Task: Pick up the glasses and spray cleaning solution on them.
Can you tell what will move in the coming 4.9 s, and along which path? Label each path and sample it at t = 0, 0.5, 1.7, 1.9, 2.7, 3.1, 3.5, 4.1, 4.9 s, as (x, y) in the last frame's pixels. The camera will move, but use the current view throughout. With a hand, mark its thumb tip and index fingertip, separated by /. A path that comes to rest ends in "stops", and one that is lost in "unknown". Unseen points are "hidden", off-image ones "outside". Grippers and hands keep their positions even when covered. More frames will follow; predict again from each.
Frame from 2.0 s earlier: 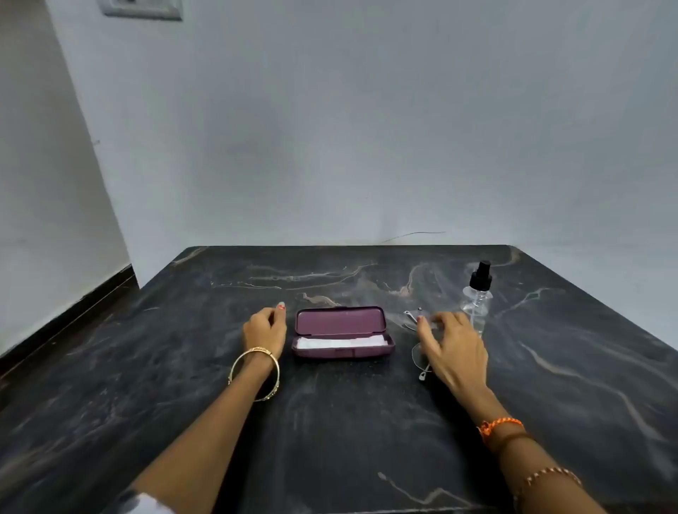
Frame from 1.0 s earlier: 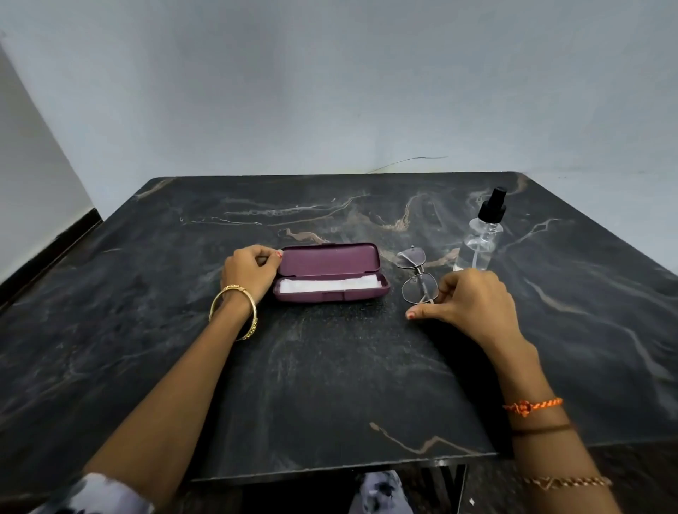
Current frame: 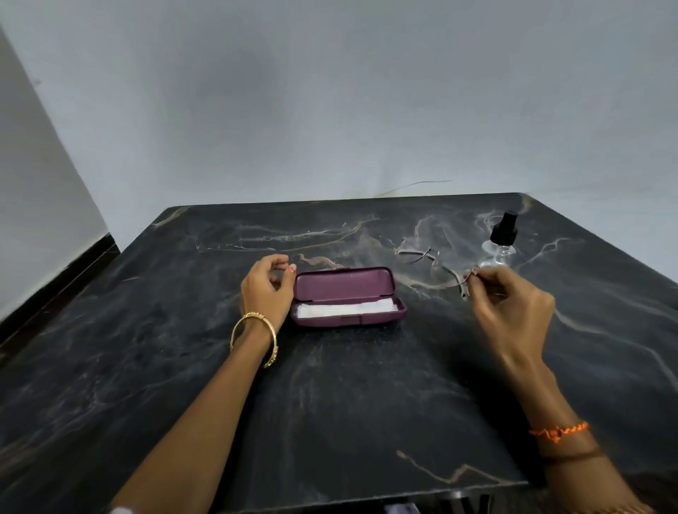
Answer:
metal-framed glasses: (434, 263) (334, 227) (339, 240) (348, 242) (363, 226) (401, 201) (427, 203) (431, 215) (429, 213)
clear spray bottle with black nozzle: (497, 253) (497, 253) (497, 253) (497, 253) (497, 253) (497, 253) (494, 254) (462, 248) (456, 248)
left hand: (290, 265)/(288, 258) (259, 244)/(263, 232) (267, 222)/(277, 221) (282, 229)/(289, 228) (308, 224)/(312, 216) (353, 197)/(357, 191) (380, 199)/(386, 196) (392, 208)/(395, 207) (389, 208)/(392, 206)
right hand: (471, 277)/(468, 274) (377, 228)/(378, 225) (389, 235)/(393, 220) (399, 233)/(399, 220) (424, 226)/(425, 199) (507, 218)/(521, 204) (476, 236)/(508, 207) (445, 249)/(466, 196) (436, 252)/(454, 198)

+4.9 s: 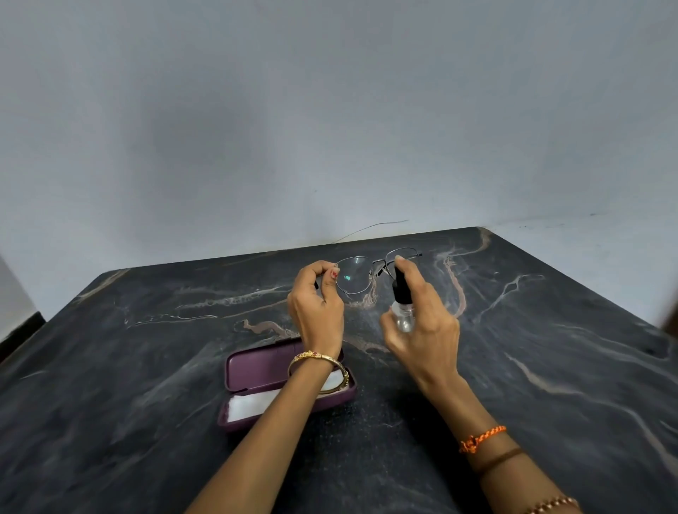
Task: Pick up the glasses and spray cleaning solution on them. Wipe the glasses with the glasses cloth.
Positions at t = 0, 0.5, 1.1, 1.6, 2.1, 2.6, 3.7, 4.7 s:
metal-framed glasses: (376, 268) (375, 269) (373, 260) (368, 257) (372, 261) (374, 262) (235, 315) (232, 317)
clear spray bottle with black nozzle: (404, 312) (410, 313) (435, 308) (446, 305) (433, 313) stops
white glasses cloth: (265, 403) (265, 403) (265, 403) (265, 403) (265, 403) (265, 403) (266, 403) (264, 388)
left hand: (330, 268)/(333, 265) (326, 268)/(329, 265) (322, 262)/(326, 260) (316, 258)/(322, 258) (319, 262)/(326, 262) (319, 263)/(327, 263) (168, 327)/(173, 317) (164, 333)/(169, 324)
right hand: (386, 314)/(395, 257) (390, 310)/(403, 258) (413, 305)/(431, 254) (419, 298)/(459, 256) (407, 305)/(437, 271) (412, 294)/(450, 263) (315, 378)/(336, 366) (314, 345)/(319, 364)

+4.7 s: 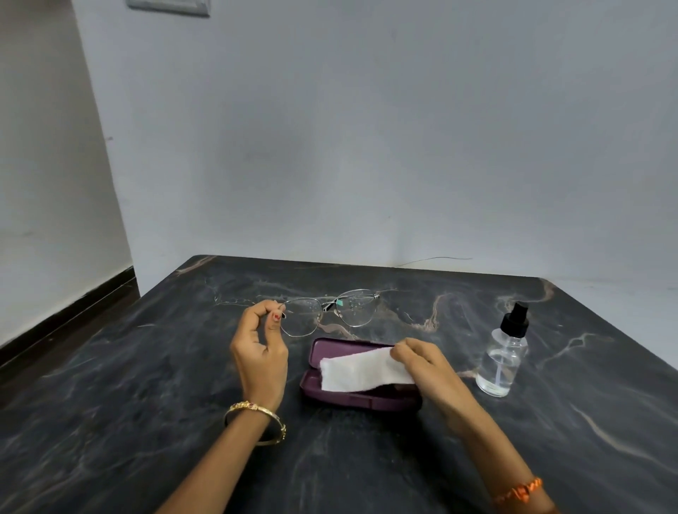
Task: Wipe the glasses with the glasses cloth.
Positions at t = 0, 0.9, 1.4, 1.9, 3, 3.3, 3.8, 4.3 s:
metal-framed glasses: (328, 309) (355, 322) (376, 330) (374, 332) (382, 338) (384, 333) (384, 337) (390, 336)
white glasses cloth: (366, 370) (380, 325) (395, 323) (394, 329) (409, 337) (421, 327) (416, 334) (436, 330)
left hand: (274, 311)/(280, 305) (307, 321)/(311, 313) (325, 327)/(331, 322) (321, 323)/(325, 322) (331, 331)/(333, 329) (332, 326)/(334, 327) (338, 326)/(335, 325) (337, 331)/(344, 326)
right hand: (391, 350)/(397, 366) (421, 335)/(398, 319) (403, 332)/(414, 320) (408, 332)/(383, 327) (397, 345)/(397, 323) (423, 316)/(411, 311) (411, 335)/(404, 321) (438, 318)/(429, 314)

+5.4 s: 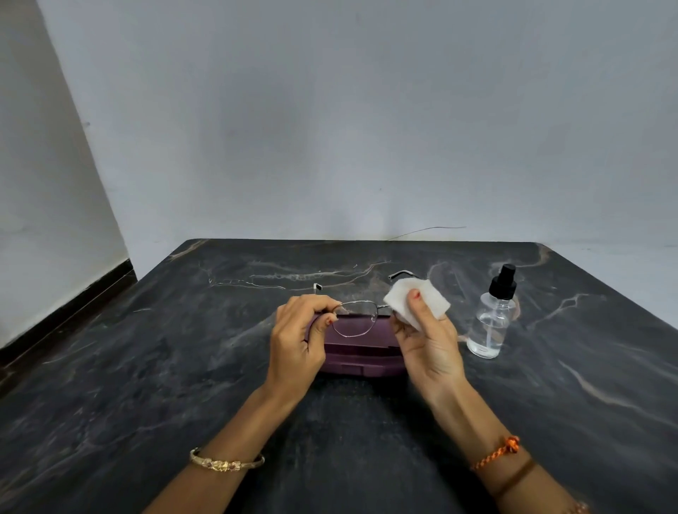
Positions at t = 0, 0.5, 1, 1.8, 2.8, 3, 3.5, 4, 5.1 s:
metal-framed glasses: (383, 312) (369, 299) (379, 310) (391, 310) (376, 306) (369, 301) (385, 311) (363, 296) (361, 277)
white glasses cloth: (416, 302) (416, 304) (408, 305) (425, 298) (403, 306) (395, 310) (409, 304) (408, 308) (379, 313)
left hand: (335, 307)/(342, 302) (313, 294)/(323, 288) (331, 307)/(336, 300) (342, 312)/(345, 308) (328, 304)/(336, 297) (312, 294)/(321, 285) (342, 308)/(344, 302) (304, 293)/(317, 285) (316, 302)/(320, 294)
right hand: (408, 293)/(411, 285) (409, 293)/(406, 289) (401, 298)/(399, 284) (418, 285)/(418, 284) (399, 297)/(395, 286) (386, 302)/(384, 299) (403, 293)/(400, 285) (400, 295)/(388, 311) (393, 298)/(367, 291)

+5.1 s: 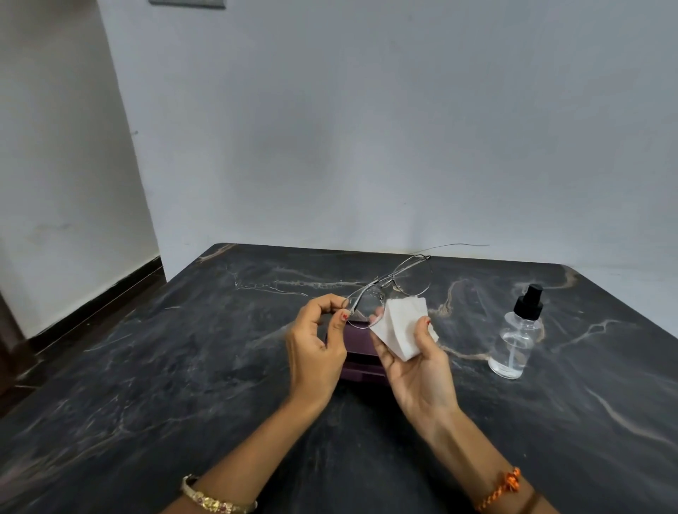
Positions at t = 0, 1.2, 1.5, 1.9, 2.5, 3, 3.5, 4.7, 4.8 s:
metal-framed glasses: (387, 288) (406, 297) (411, 303) (417, 307) (424, 323) (434, 328) (433, 315) (431, 318) (432, 322)
left hand: (342, 310)/(347, 302) (356, 317)/(360, 311) (362, 322)/(368, 315) (361, 321)/(368, 315) (367, 321)/(373, 314) (372, 328)/(380, 322) (372, 323)/(376, 313) (369, 314)/(372, 300) (365, 316)/(369, 302)
right hand: (417, 311)/(392, 303) (401, 315)/(386, 302) (399, 317)/(394, 306) (385, 327)/(376, 319) (380, 332)/(373, 316) (388, 330)/(383, 316) (402, 320)/(392, 309) (405, 320)/(402, 305) (396, 329)/(395, 307)

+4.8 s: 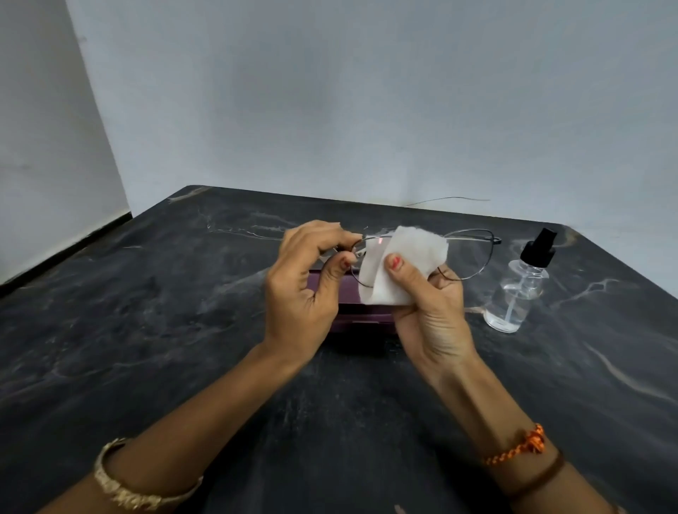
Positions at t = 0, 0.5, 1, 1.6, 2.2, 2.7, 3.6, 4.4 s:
metal-framed glasses: (432, 254) (434, 252) (441, 254) (432, 255) (445, 255) (445, 260) (445, 261) (451, 261)
white glasses cloth: (402, 265) (399, 274) (398, 273) (403, 274) (397, 274) (415, 267) (398, 277) (408, 280)
left hand: (351, 245)/(356, 230) (357, 247)/(358, 231) (359, 253)/(363, 236) (350, 244)/(354, 228) (364, 254)/(365, 238) (369, 256)/(368, 236) (368, 254)/(367, 233) (365, 255)/(374, 230)
right hand: (388, 263)/(387, 238) (379, 279)/(391, 249) (370, 280)/(378, 260) (376, 274)/(383, 255) (363, 275)/(374, 257) (392, 253)/(403, 243) (371, 264)/(376, 257) (370, 278)/(381, 261)

